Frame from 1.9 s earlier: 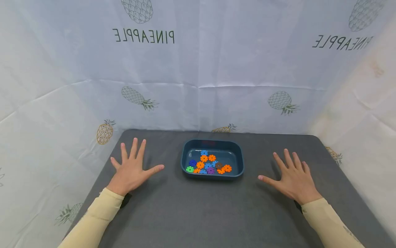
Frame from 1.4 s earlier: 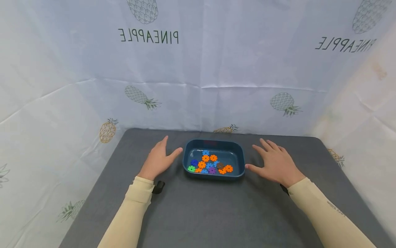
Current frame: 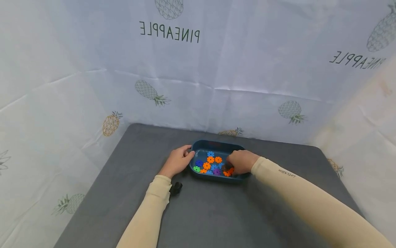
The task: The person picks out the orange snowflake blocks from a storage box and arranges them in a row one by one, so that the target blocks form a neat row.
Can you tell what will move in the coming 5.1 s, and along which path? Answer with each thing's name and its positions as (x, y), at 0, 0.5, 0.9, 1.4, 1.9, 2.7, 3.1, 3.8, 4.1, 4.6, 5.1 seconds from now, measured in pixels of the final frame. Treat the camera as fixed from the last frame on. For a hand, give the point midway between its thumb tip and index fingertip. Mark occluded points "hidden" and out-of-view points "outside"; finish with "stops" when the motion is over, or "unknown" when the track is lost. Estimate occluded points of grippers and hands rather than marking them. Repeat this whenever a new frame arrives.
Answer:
orange snowflake block: (232, 171) (232, 171) (231, 171) (231, 170) (232, 164) (253, 156) (257, 164) (253, 167) stops
right hand: (233, 174) (232, 174) (231, 174) (232, 173) (233, 170) (254, 159) (257, 166) (253, 170) (254, 170) stops

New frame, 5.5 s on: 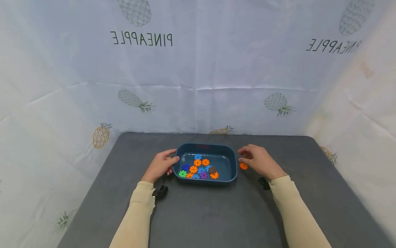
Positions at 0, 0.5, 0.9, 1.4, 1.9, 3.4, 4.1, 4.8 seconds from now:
orange snowflake block: (215, 175) (215, 175) (215, 175) (213, 175) (214, 174) (215, 150) (236, 152) (252, 163)
right hand: (239, 159) (216, 169) (213, 178) (212, 177) (212, 176) (213, 153) (235, 153) (251, 164)

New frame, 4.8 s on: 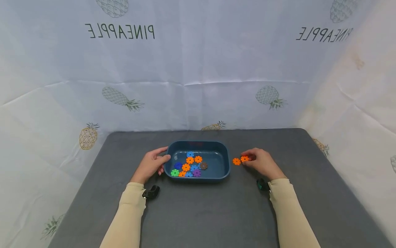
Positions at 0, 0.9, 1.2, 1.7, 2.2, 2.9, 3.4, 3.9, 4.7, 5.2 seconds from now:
orange snowflake block: (198, 159) (198, 159) (198, 159) (198, 159) (198, 159) (198, 159) (197, 159) (199, 155) (211, 152) (239, 153)
right hand: (243, 160) (243, 162) (244, 161) (234, 152) (202, 152) (194, 162) (193, 164) (197, 161) (209, 155) (237, 155)

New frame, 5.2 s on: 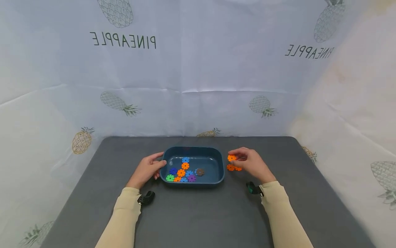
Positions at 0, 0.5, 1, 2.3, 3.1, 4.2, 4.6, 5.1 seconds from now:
orange snowflake block: (232, 158) (245, 164) stops
orange snowflake block: (185, 165) (185, 165) (185, 165) (185, 165) (185, 165) (185, 165) (184, 165) (189, 157)
right hand: (231, 160) (245, 166) (245, 166) (243, 162) (192, 160) (179, 169) (179, 169) (185, 162)

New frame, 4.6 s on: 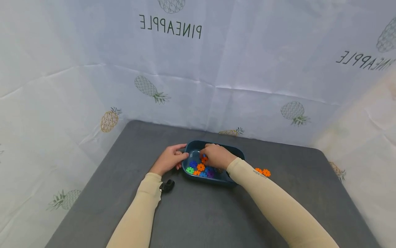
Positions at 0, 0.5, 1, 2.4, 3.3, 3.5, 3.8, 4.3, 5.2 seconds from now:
orange snowflake block: (204, 160) (211, 153) (223, 152) (273, 168) (275, 171) stops
right hand: (201, 164) (208, 159) (223, 155) (274, 170) (275, 172) (276, 172) (273, 166) (243, 154) (200, 168)

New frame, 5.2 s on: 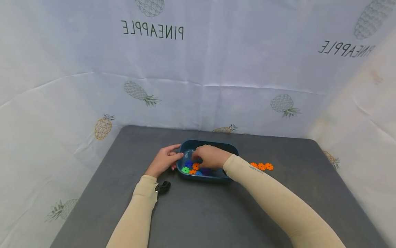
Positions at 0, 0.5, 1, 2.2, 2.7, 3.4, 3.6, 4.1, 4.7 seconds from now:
orange snowflake block: (196, 166) (196, 166) (198, 163) (235, 152) (257, 155) (277, 162) stops
right hand: (194, 167) (192, 169) (195, 167) (236, 154) (259, 157) (279, 163) stops

